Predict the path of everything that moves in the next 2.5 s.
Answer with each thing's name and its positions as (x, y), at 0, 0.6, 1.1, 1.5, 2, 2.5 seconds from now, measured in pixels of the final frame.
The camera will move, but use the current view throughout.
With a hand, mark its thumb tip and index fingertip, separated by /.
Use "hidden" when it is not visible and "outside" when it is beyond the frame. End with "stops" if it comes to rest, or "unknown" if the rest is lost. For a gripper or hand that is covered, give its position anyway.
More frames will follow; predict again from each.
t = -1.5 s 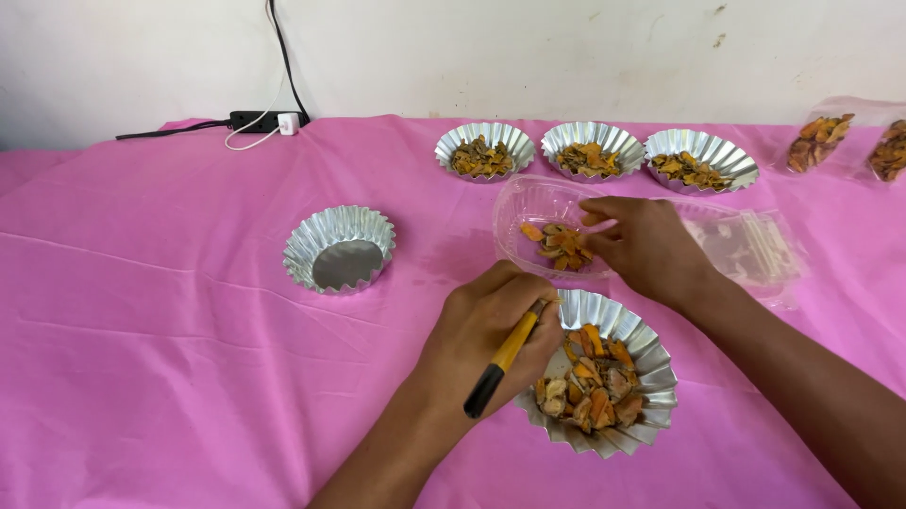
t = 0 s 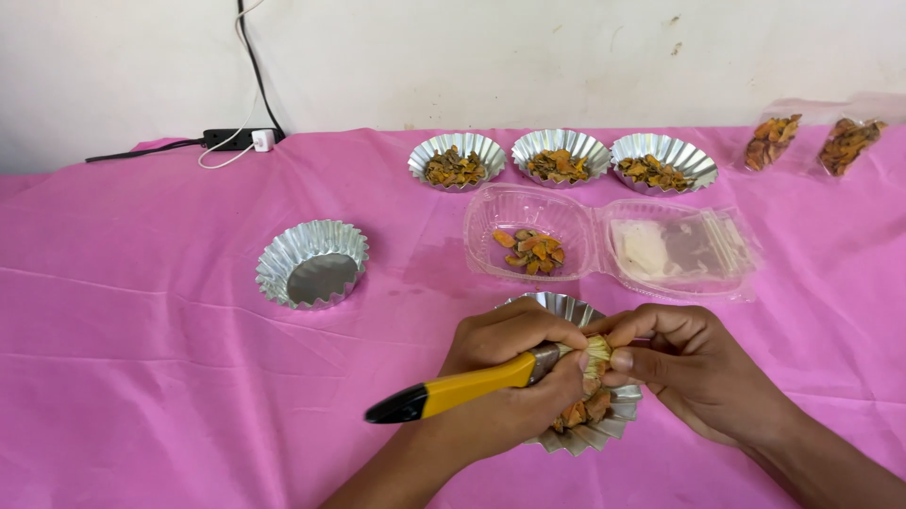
yellow brush with black tip: (484, 382) (502, 375) (504, 388) (486, 382) (494, 377) (510, 381)
left hand: (576, 357)/(582, 349) (573, 378)/(583, 378) (572, 374)/(584, 377) (577, 356)/(586, 351) (570, 367)/(576, 373) (575, 389)/(582, 388)
right hand: (616, 358)/(602, 348) (607, 367)/(588, 332) (612, 366)/(593, 331) (608, 373)/(590, 340) stops

